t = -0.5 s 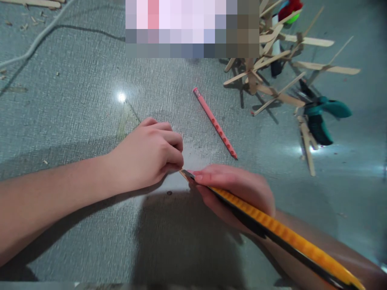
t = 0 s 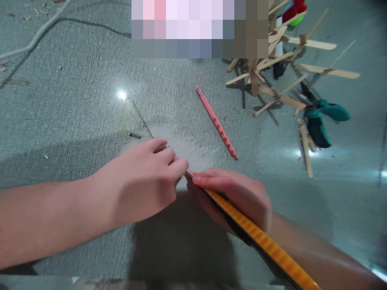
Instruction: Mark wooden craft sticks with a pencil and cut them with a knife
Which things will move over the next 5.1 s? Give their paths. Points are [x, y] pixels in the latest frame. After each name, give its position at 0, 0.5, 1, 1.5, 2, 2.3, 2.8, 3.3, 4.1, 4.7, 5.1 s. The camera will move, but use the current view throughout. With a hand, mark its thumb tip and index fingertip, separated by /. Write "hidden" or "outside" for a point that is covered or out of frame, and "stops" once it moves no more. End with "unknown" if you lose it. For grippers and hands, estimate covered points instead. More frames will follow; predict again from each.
yellow and black utility knife: [254, 234] [259, 231] [265, 226] [258, 235] [265, 226] [262, 227] [255, 231] [249, 236] [260, 229] [252, 237] [257, 235]
left hand: [172, 177]/[165, 179] [158, 186]/[158, 180] [158, 195]/[165, 172] [161, 193]/[165, 173] [161, 192]/[169, 170] [162, 192]/[167, 171] [163, 192]/[167, 171] [165, 192]/[164, 175] [163, 189]/[170, 169] stops
right hand: [194, 188]/[188, 190] [201, 188]/[196, 190] [200, 186]/[195, 186] [199, 188]/[195, 192] [200, 186]/[197, 187] [199, 187]/[195, 189] [198, 188]/[192, 189] [199, 190]/[195, 195] [200, 186]/[195, 189] [197, 192]/[190, 192] [201, 191]/[196, 193]

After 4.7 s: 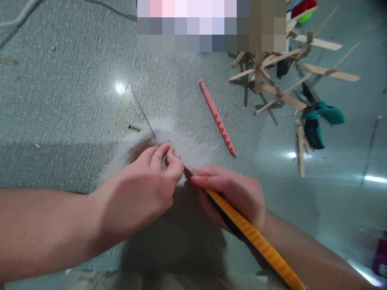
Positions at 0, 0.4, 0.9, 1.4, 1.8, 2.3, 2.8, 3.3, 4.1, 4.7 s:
yellow and black utility knife: [248, 232] [253, 230] [255, 223] [247, 230] [258, 223] [251, 224] [250, 229] [252, 224] [254, 221] [260, 224]
wooden craft stick: [182, 164] [183, 164] [183, 162] [182, 164] [186, 171] [183, 162] [184, 166] [183, 162] [183, 162] [186, 170]
right hand: [195, 187]/[188, 187] [199, 187]/[194, 188] [199, 182]/[194, 184] [196, 188]/[192, 188] [200, 182]/[198, 184] [196, 182]/[194, 183] [200, 185]/[194, 186] [197, 184]/[192, 184] [198, 183]/[195, 183] [201, 185]/[197, 185]

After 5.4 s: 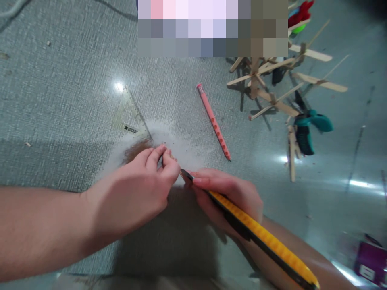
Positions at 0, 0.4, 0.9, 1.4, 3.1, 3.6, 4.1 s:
yellow and black utility knife: [250, 228] [243, 229] [250, 223] [242, 232] [272, 220] [250, 218] [242, 212]
wooden craft stick: [181, 172] [179, 170] [181, 172] [179, 169] [180, 165] [177, 162] [176, 160]
left hand: [155, 184]/[161, 169] [154, 184]/[164, 167] [154, 185]/[163, 168] [157, 186]/[160, 171] [174, 163]/[168, 164] [171, 170]/[163, 168] [167, 177]/[173, 161]
right hand: [194, 189]/[192, 188] [193, 190]/[186, 187] [194, 187]/[192, 185] [192, 192]/[187, 191] [206, 184]/[207, 181] [193, 180]/[189, 178] [192, 182]/[189, 178]

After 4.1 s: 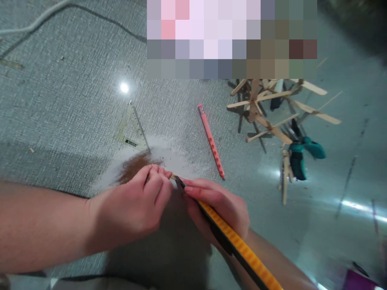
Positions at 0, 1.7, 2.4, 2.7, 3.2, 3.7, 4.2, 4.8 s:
yellow and black utility knife: [230, 238] [218, 239] [227, 235] [228, 235] [218, 238] [221, 237] [225, 236] [221, 238]
left hand: [163, 194]/[170, 176] [169, 194]/[172, 176] stops

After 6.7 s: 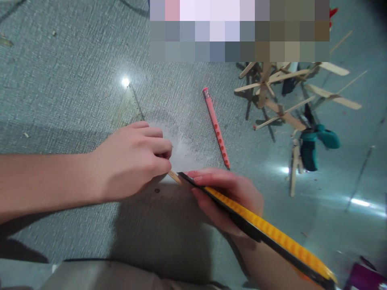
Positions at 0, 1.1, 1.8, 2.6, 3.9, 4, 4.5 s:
yellow and black utility knife: [256, 226] [237, 230] [233, 229] [218, 239] [239, 231] stops
left hand: [168, 166]/[161, 171] [175, 164]/[164, 171] [172, 165]/[158, 173] [166, 174]/[154, 176] [169, 165]/[159, 172] [170, 167]/[160, 172] [171, 161]/[159, 169]
right hand: [191, 188]/[192, 185] [188, 190]/[180, 189] [185, 190]/[177, 189] [180, 194]/[172, 195] [186, 191]/[178, 189] stops

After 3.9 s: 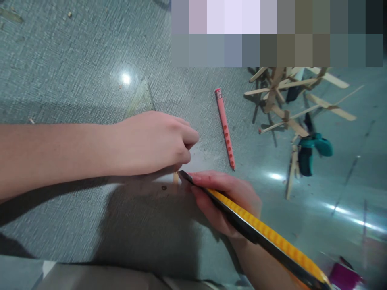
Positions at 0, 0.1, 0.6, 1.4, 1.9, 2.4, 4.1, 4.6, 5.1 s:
yellow and black utility knife: [254, 229] [253, 229] [254, 229] [245, 235] [246, 232] [268, 212] hidden [301, 219] [320, 183]
wooden craft stick: [176, 176] [176, 176] [176, 176] [180, 175] [183, 172] [185, 175] [187, 173] [191, 176] [185, 166]
left hand: [178, 161]/[167, 168] [178, 164]/[167, 168] [179, 158]/[167, 166] [182, 160]/[175, 165] [173, 160]/[173, 163] [177, 159]/[172, 161] [187, 161]/[179, 163] [189, 162]/[176, 165] [191, 144]/[179, 150]
right hand: [194, 189]/[190, 185] [194, 189]/[189, 185] [194, 188]/[188, 186] [193, 188]/[190, 186] [193, 189]/[188, 184] [199, 178]/[201, 175] unknown

